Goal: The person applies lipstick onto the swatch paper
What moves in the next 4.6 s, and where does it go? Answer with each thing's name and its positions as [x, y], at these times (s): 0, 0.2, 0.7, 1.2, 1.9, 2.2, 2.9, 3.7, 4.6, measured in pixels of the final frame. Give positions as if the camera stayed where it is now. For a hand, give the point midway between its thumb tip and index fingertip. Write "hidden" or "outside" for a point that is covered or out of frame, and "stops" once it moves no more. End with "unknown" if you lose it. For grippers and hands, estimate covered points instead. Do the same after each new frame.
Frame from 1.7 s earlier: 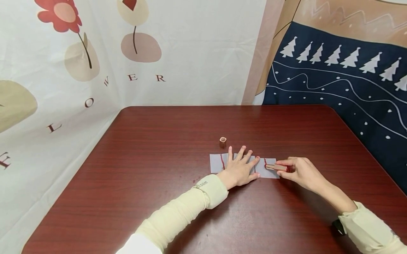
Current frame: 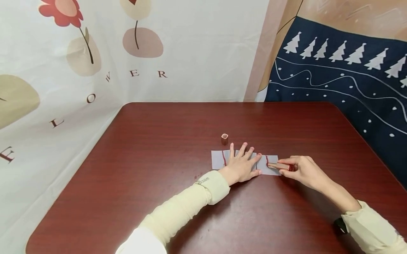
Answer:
rose-gold lipstick tube: [282, 166] [282, 166] [282, 167] [282, 168] [282, 170] [282, 170] [283, 171] stops
right hand: [274, 169] [274, 169] [274, 170] [274, 171] [274, 173] [274, 173] [274, 174] [274, 176] [275, 177]

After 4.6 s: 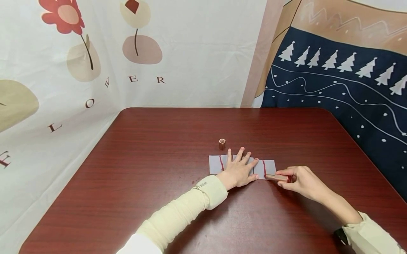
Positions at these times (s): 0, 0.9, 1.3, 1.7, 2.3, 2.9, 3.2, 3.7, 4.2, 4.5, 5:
rose-gold lipstick tube: [280, 178] [281, 179] [281, 180] [281, 181] [286, 177] [278, 155] [260, 149] [246, 150] [242, 151] stops
right hand: [272, 181] [272, 182] [272, 183] [273, 183] [275, 179] [273, 161] [257, 155] [241, 155] [242, 158] [241, 159] [239, 160]

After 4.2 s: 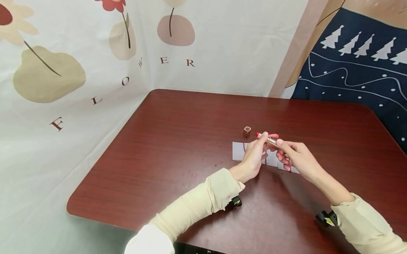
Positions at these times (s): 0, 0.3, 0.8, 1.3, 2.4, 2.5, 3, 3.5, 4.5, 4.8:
rose-gold lipstick tube: [272, 141] [272, 143] [272, 144] [272, 144] [271, 142] [270, 143] [279, 143] [279, 143] [280, 136] [275, 140]
rose-gold lipstick cap: [247, 131] [247, 131] [247, 131] [247, 131] [247, 131] [247, 131] [247, 131] [247, 132] [248, 138] [249, 143]
left hand: [269, 134] [268, 136] [267, 137] [267, 137] [260, 133] [261, 134] [241, 125] [242, 131] [246, 141] [244, 145]
right hand: [272, 148] [270, 149] [268, 149] [268, 149] [270, 147] [269, 148] [276, 148] [276, 148] [279, 136] [273, 141]

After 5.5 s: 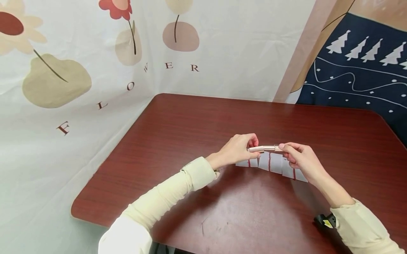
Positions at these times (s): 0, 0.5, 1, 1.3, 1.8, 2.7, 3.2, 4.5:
rose-gold lipstick tube: [275, 148] [277, 150] [282, 150] [284, 149] [280, 152] [275, 149] [274, 154] [270, 144]
rose-gold lipstick cap: [256, 149] [265, 149] [269, 147] [273, 142] [279, 136] [277, 136] [277, 141] [274, 135]
left hand: [253, 152] [260, 152] [264, 149] [268, 144] [278, 136] [276, 136] [276, 138] [253, 138]
right hand: [274, 148] [271, 150] [275, 151] [275, 149] [272, 148] [270, 147] [271, 147] [268, 137]

